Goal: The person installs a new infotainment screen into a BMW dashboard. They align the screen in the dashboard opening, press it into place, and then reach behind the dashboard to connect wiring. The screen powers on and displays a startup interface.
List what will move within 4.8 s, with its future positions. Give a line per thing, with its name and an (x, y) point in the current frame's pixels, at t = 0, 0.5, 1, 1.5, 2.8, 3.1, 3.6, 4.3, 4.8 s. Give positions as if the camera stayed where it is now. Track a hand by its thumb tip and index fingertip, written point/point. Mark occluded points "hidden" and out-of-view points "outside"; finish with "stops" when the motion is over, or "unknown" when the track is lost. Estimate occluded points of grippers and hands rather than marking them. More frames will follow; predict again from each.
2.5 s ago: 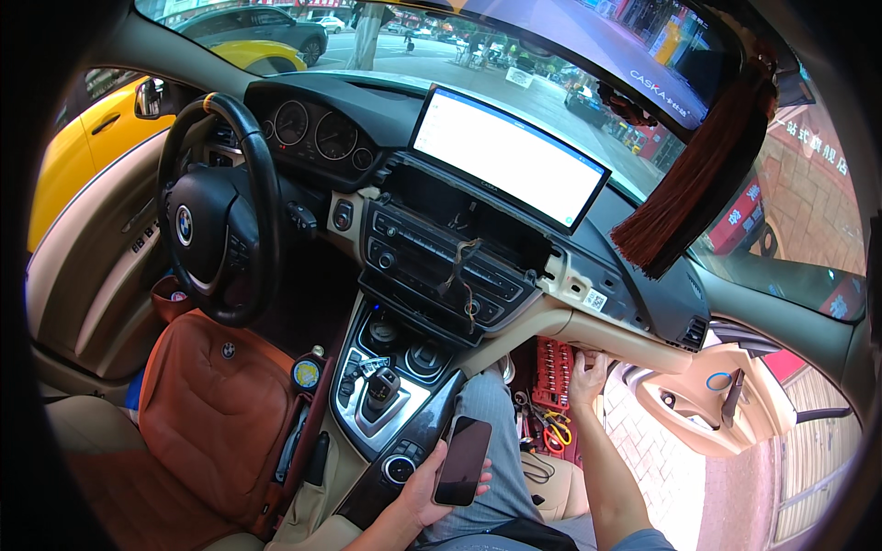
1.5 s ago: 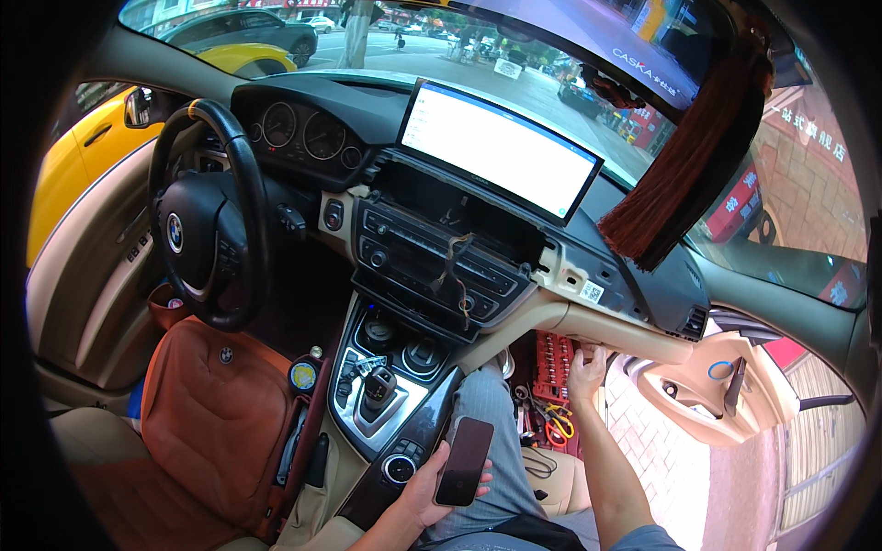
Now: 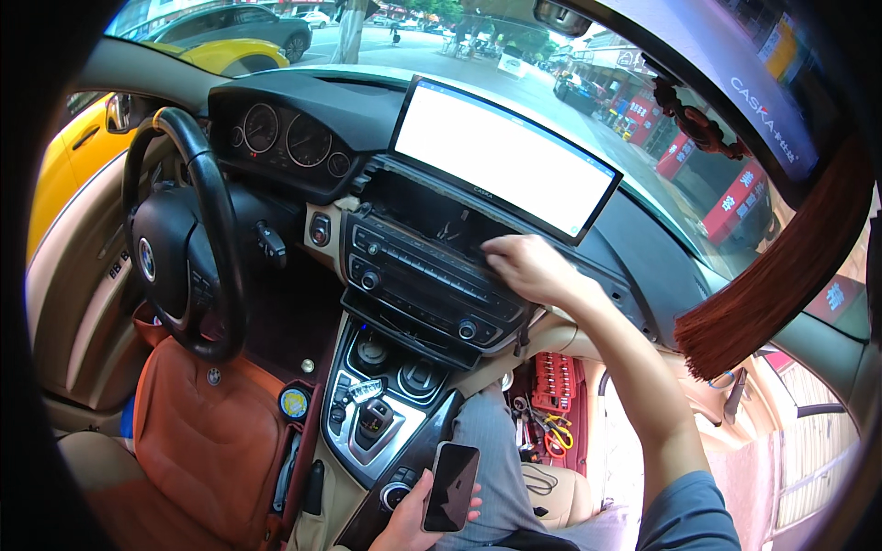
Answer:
cloth-wrapped wiring harness: (528, 311) (477, 288) (505, 299) (505, 320) (495, 295) (498, 301) (498, 305) (492, 307) (497, 300)
left hand: (426, 470)/(467, 473) (409, 467)/(454, 469) stops
right hand: (496, 258)/(486, 249) (444, 238)/(457, 238) (486, 243)/(492, 232) (471, 243)/(479, 243) (462, 236)/(473, 234) (465, 233)/(477, 237) (464, 239)/(477, 236) (450, 236)/(466, 236) (451, 238)/(470, 239)

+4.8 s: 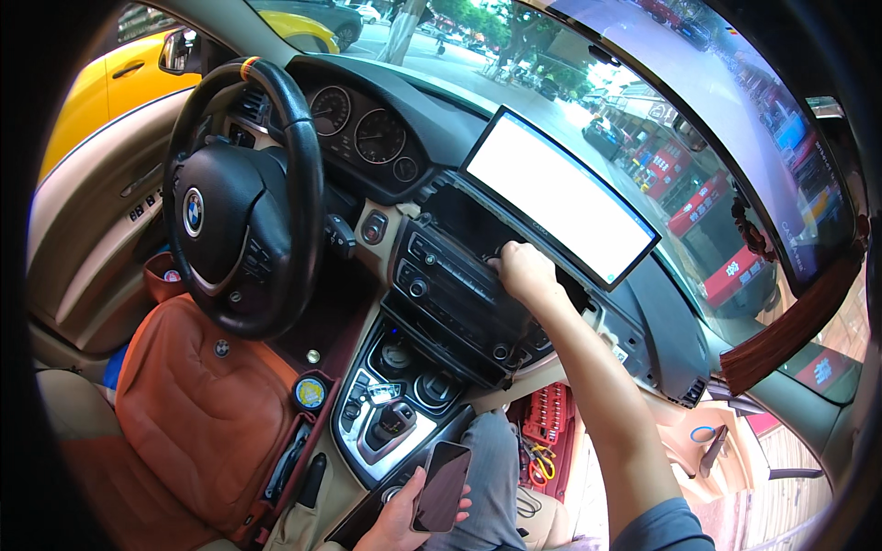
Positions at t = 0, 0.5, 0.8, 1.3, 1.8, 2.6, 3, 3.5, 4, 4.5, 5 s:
right hand: (492, 263)/(508, 267) (493, 254)/(508, 259) (472, 231)/(476, 221) (477, 192)/(494, 159) (465, 194)/(489, 159) (464, 204)/(485, 164) (466, 232)/(479, 195) (470, 235)/(480, 202) (472, 234)/(480, 202) (458, 200)/(478, 161) (458, 200)/(482, 162)

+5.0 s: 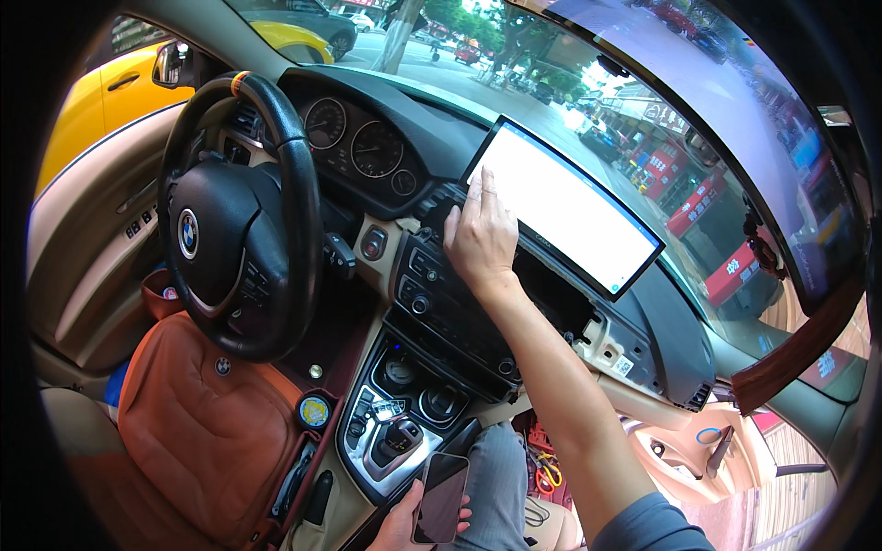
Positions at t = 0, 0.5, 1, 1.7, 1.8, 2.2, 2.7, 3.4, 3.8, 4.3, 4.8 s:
right hand: (458, 212)/(482, 173) (457, 223)/(471, 188) (457, 226)/(472, 188) (466, 209)/(501, 170) (468, 207)/(504, 168) (467, 211)/(499, 172) (464, 211)/(494, 171) (464, 213)/(493, 172) (462, 227)/(480, 184) (483, 271)/(496, 230) (648, 271)/(662, 256)

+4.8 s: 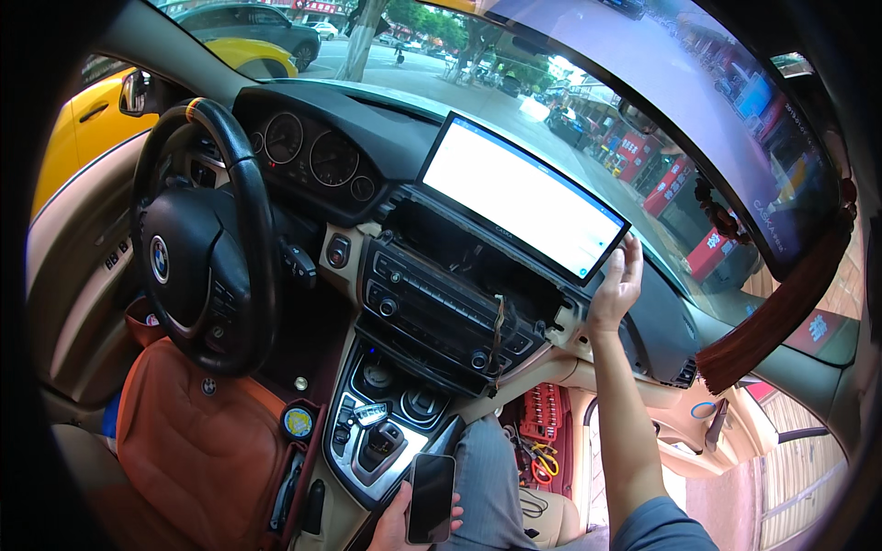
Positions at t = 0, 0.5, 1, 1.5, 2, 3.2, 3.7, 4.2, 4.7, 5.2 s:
right hand: (617, 252)/(631, 235) (610, 246)/(603, 236) (606, 244)/(599, 237) (606, 247)/(599, 238) (605, 248)/(598, 233) (605, 244)/(596, 242) (607, 246)/(598, 242) (606, 247)/(600, 237) stops

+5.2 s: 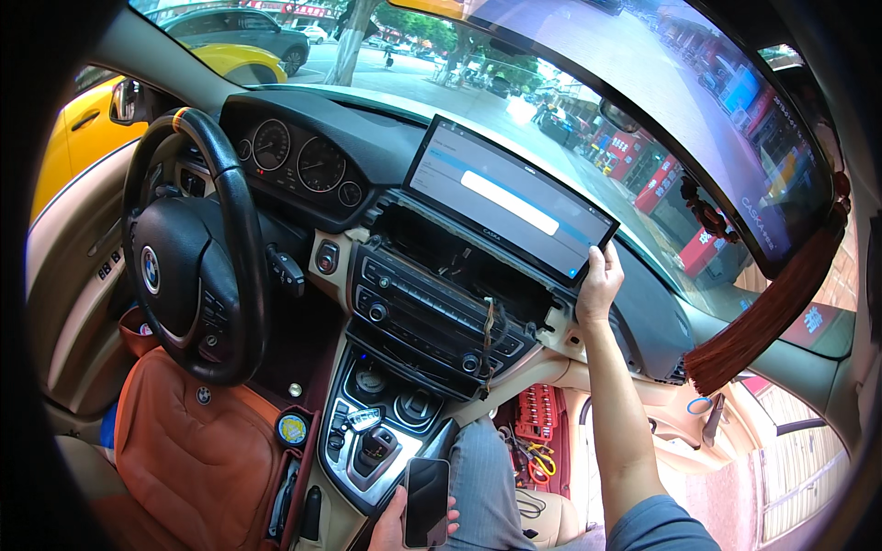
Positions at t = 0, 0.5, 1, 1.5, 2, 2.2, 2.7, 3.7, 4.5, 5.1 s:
right hand: (594, 246)/(589, 235) (562, 241)/(631, 235) (552, 229)/(627, 232) (554, 231)/(624, 231) (560, 242)/(618, 234) (562, 243)/(618, 235) (561, 249)/(616, 235) (563, 231)/(605, 194) (447, 120)/(454, 123) (415, 201)/(421, 173)

